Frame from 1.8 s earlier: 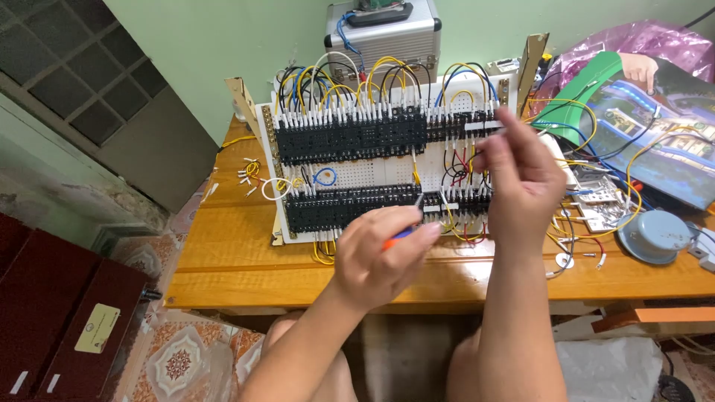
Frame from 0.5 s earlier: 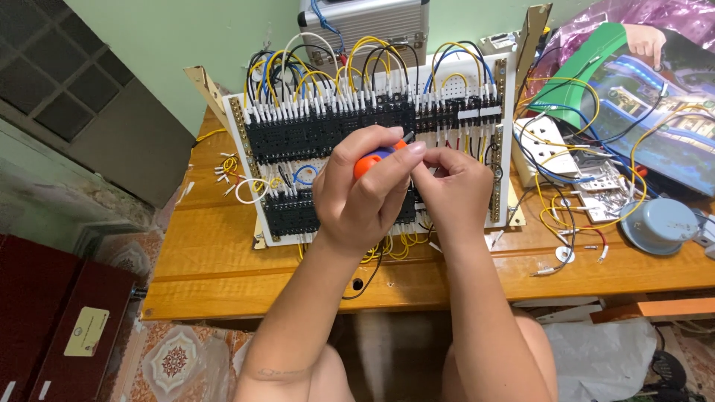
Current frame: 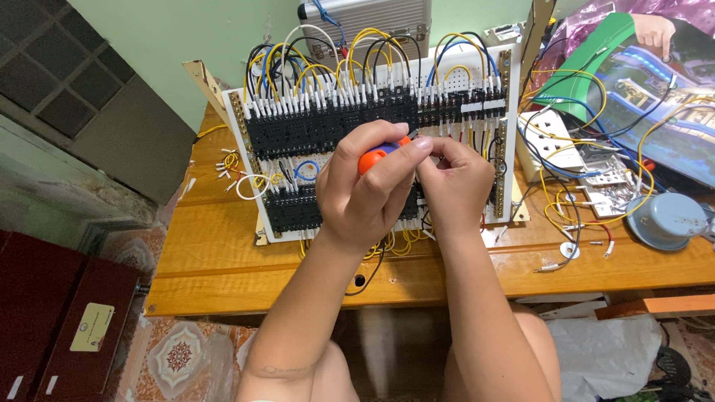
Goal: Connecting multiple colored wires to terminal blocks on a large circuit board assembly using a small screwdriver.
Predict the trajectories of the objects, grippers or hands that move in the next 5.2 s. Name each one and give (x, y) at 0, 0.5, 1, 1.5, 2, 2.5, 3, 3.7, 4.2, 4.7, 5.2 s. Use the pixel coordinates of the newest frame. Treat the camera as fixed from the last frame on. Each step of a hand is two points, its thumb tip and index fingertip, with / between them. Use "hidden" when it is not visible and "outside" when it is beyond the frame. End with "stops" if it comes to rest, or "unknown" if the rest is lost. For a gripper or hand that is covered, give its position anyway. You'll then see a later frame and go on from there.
orange and blue screwdriver: (389, 150) (425, 161) (440, 156) (447, 159) (431, 179) (397, 185) (378, 186) (391, 193) (388, 190) (396, 200) (375, 212)
left hand: (413, 161)/(428, 145) (443, 195)/(439, 185) (439, 179)/(475, 154) (474, 174)/(489, 150) (441, 168)/(471, 182) (428, 205)/(433, 192) (414, 166)/(417, 162) (425, 183)/(426, 176) (424, 181)/(429, 173) (423, 183)/(431, 166) (407, 159)/(410, 154)
right hand: (421, 144)/(415, 148) (432, 160)/(423, 162) (424, 148)/(419, 167) (417, 161)/(413, 164) (432, 183)/(424, 173) (459, 206)/(436, 200) (426, 163)/(425, 158) (433, 160)/(429, 156) (452, 193)/(443, 186) (467, 155)/(481, 151) (446, 194)/(430, 188)

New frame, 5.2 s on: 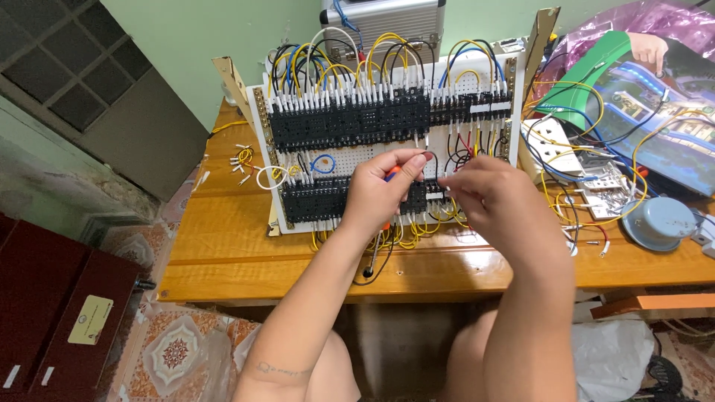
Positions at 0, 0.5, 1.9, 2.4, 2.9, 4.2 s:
orange and blue screwdriver: (389, 207) (390, 215) (397, 221) (395, 202) (399, 191) (397, 176)
left hand: (421, 158)/(424, 153) (427, 166)/(426, 158) (425, 160)/(431, 155) (431, 169)/(437, 160) (429, 172)/(436, 162) (428, 167)/(435, 156)
right hand: (457, 191)/(443, 184) (446, 195)/(434, 182) (426, 182)/(429, 151) (437, 174)/(439, 158) (432, 174)/(433, 159) (449, 169)/(444, 162)

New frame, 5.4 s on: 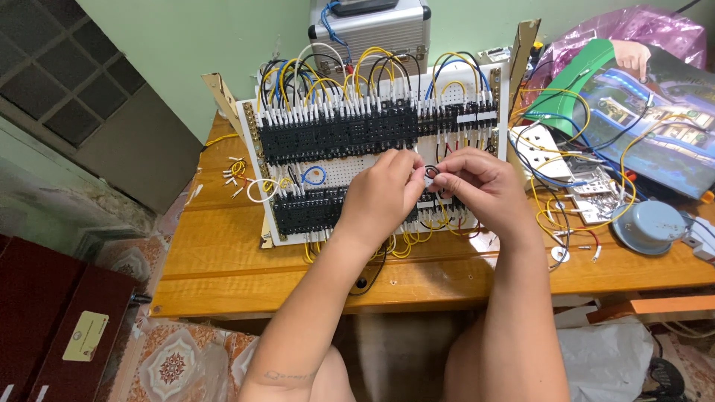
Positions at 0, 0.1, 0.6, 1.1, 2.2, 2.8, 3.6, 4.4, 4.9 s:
short black wire with white ferrules: (430, 171) (428, 172) (416, 178) (417, 174) (416, 167) (423, 166) (433, 162) (419, 171) (422, 171)
left hand: (422, 169)/(417, 170) (420, 173)/(417, 174) (406, 175)/(406, 175) (408, 178)/(408, 177) (407, 177)/(408, 178) (412, 177)/(416, 169) (421, 161)/(426, 158) (401, 177)/(403, 159) (406, 180)/(408, 177)
right hand: (439, 177)/(438, 172) (437, 177)/(435, 172) (421, 189)/(421, 177) (419, 178)/(422, 168) (417, 175)/(419, 167) (434, 164)/(422, 149) (437, 169)/(432, 152) (421, 176)/(423, 162) (428, 181)/(433, 163)

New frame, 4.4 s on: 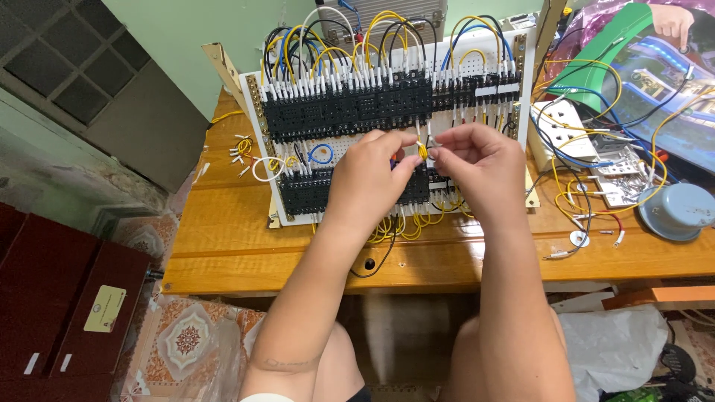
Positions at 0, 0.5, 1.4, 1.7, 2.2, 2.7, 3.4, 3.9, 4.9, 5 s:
orange and blue screwdriver: hidden hidden hidden (406, 190) (389, 167) (389, 230) (391, 221) (392, 221) (396, 214) (399, 216)
short black wire with white ferrules: (431, 150) (435, 150) (437, 139) (447, 130) (443, 137) (439, 153) (451, 157) (452, 159) (437, 139) (440, 140)
left hand: (413, 156)/(415, 137) (417, 159)/(420, 156) (477, 202)/(489, 197) (447, 195)/(457, 189) (414, 146)/(419, 138) (430, 161)/(443, 171) (433, 159)/(444, 164) (436, 165)/(444, 170) (433, 148)/(438, 141) (436, 149)/(441, 142)
right hand: (433, 155)/(436, 141) (441, 161)/(447, 142) (444, 141)/(434, 133) (446, 127)/(445, 121) (443, 145)/(441, 129) (446, 182)/(443, 136) (461, 146)/(457, 138) (470, 153)/(453, 134) (447, 143)/(445, 138) (446, 160)/(440, 153)

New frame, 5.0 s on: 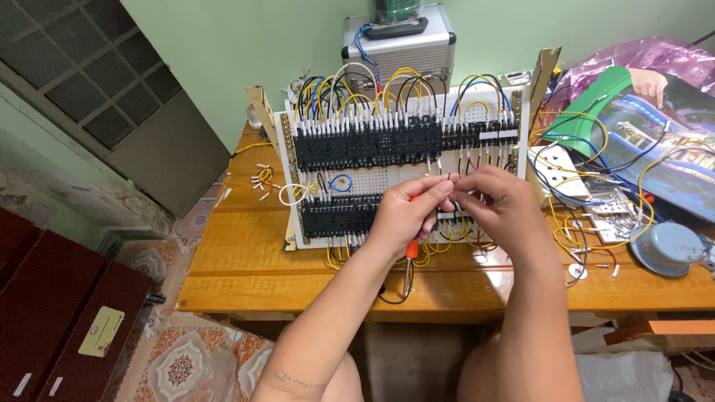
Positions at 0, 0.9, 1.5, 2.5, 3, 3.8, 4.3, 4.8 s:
orange and blue screwdriver: (412, 242) (402, 240) (405, 246) (403, 239) (404, 239) (383, 239) (398, 204) (398, 202)
short black wire with white ferrules: (451, 175) (445, 176) (445, 179) (441, 182) stops
left hand: (448, 183)/(451, 177) (441, 184)/(444, 180) (439, 187)/(445, 179) (439, 187)/(443, 189) (443, 189)/(438, 188) (419, 191)/(423, 182) (422, 196)/(423, 185) (417, 192)/(416, 177)
right hand: (456, 192)/(451, 186) (452, 171)/(453, 168) (444, 193)/(444, 171) (448, 201)/(441, 178) (439, 192)/(438, 177) (442, 201)/(443, 181) (434, 196)/(428, 177) (442, 195)/(442, 175)

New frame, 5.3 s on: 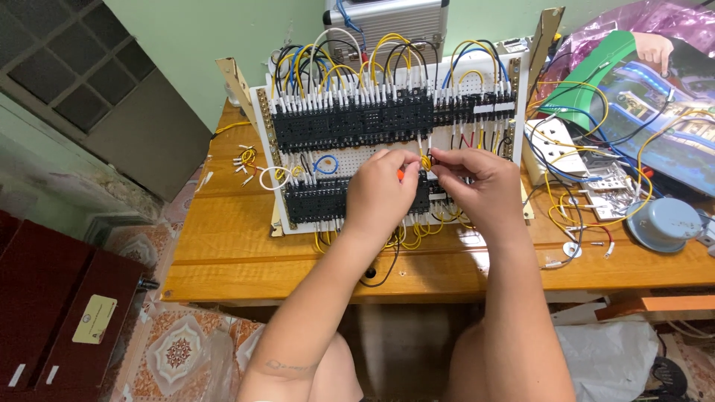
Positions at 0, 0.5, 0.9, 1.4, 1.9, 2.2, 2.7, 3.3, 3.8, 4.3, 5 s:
orange and blue screwdriver: (400, 176) (402, 170) (404, 170) (400, 167) (402, 170) (405, 171) hidden hidden (396, 183) (410, 193) (431, 232)
left hand: (415, 165)/(417, 162) (414, 166)/(423, 165) (414, 167)/(421, 169) (412, 168)/(417, 170) (412, 168)/(415, 163) (411, 167)/(417, 167) (410, 166)/(418, 168) (411, 172)/(415, 175) (389, 165)/(385, 110) (414, 208)/(417, 186) (450, 251)/(483, 246)
right hand: (437, 171)/(433, 153) (435, 173)/(435, 156) (435, 172)/(433, 157) (431, 171)/(424, 152) (430, 171)/(431, 154) (434, 169)/(430, 155) (435, 169)/(433, 154) (431, 172)/(423, 159) stops

